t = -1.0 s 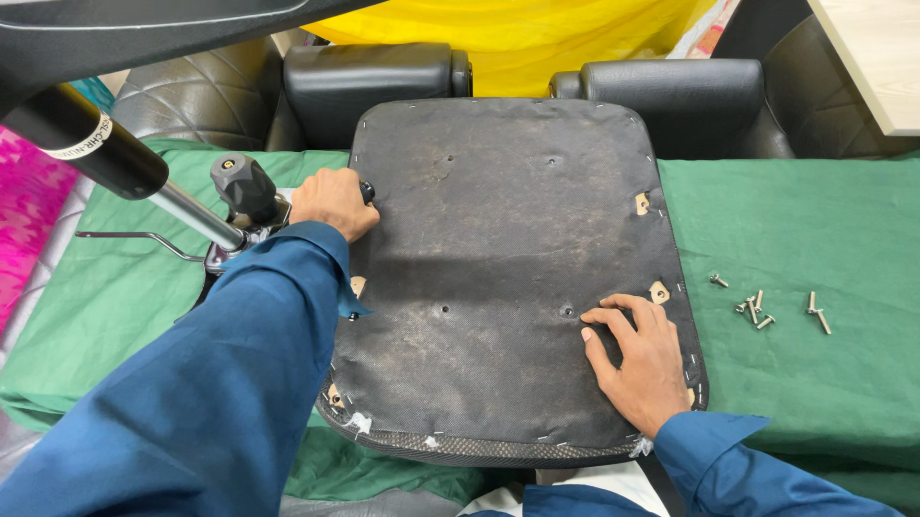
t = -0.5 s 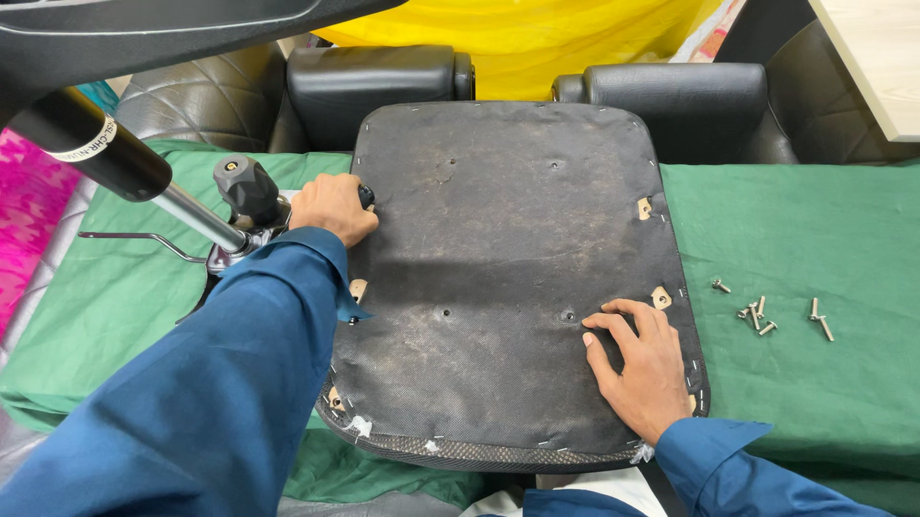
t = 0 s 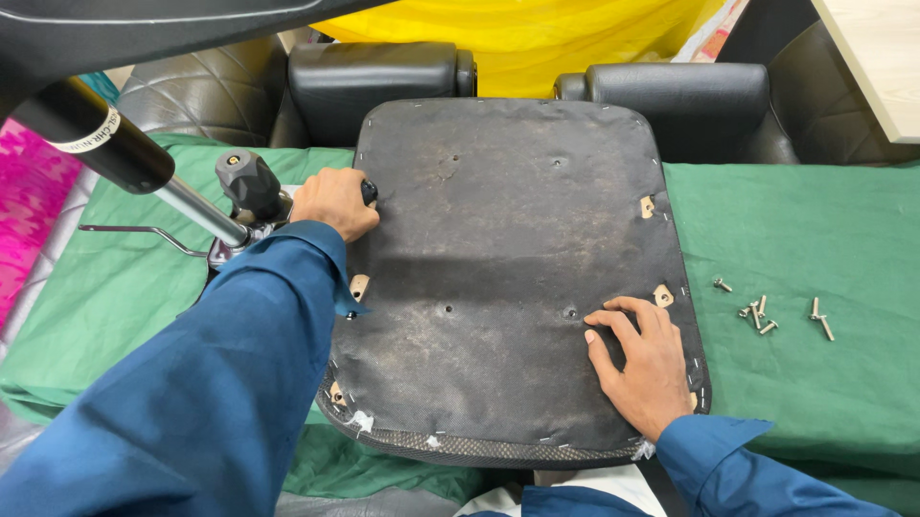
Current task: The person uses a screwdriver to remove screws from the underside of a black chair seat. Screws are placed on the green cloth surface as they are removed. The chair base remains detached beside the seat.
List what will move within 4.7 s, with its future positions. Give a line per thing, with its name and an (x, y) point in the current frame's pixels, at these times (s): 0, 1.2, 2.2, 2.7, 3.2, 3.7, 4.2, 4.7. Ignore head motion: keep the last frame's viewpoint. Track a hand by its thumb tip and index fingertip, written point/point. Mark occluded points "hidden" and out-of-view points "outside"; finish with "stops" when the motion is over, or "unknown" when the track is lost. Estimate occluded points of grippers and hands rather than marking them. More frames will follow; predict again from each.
black-handled screwdriver: (368, 191) (376, 182) (397, 221) (479, 252) (528, 276) (495, 250) (403, 241) (406, 238)
silver screw: hidden hidden hidden hidden hidden (629, 287) (776, 286) (769, 301)
left hand: (371, 205)/(360, 194) (373, 196)/(365, 188) (415, 240)/(396, 223) (517, 286)/(495, 276) (567, 316)/(548, 306) (530, 278)/(505, 253) (430, 273)/(385, 219) (427, 273)/(388, 238)
right hand: (591, 339)/(592, 321) (593, 340)/(594, 321) (593, 334)/(595, 317) (553, 315)/(560, 280) (567, 319)/(564, 295) (623, 300)/(627, 286) (759, 290)/(770, 292) (757, 304)/(765, 309)

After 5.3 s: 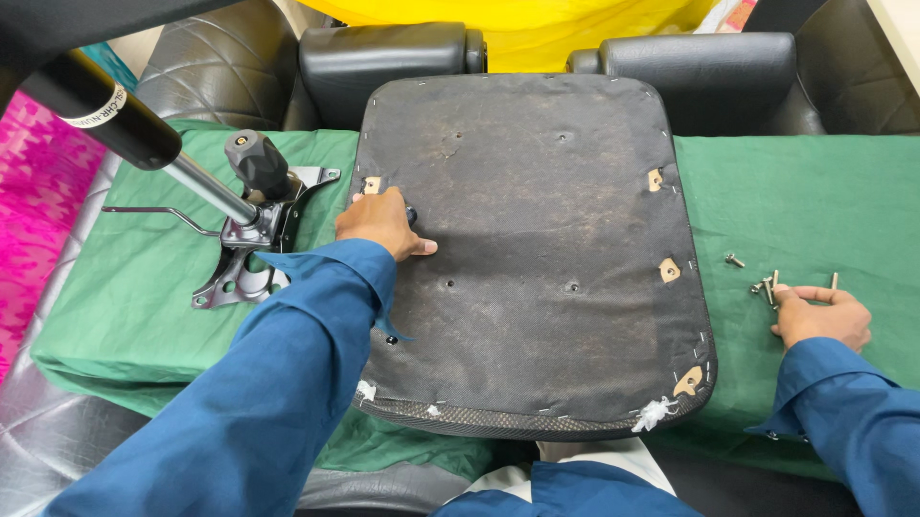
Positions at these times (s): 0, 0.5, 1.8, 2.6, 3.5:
black-handled screwdriver: (410, 215) (411, 215) (325, 232) (417, 227) (451, 203)
left hand: (433, 248)/(392, 215) (435, 248)/(394, 213) (358, 241)/(331, 232) (392, 161)/(395, 167) (196, 115)/(152, 112)
right hand: (782, 286)/(793, 296) (790, 282)/(799, 285) (597, 241)/(600, 238) (411, 253)/(409, 239) (434, 212)/(458, 229)

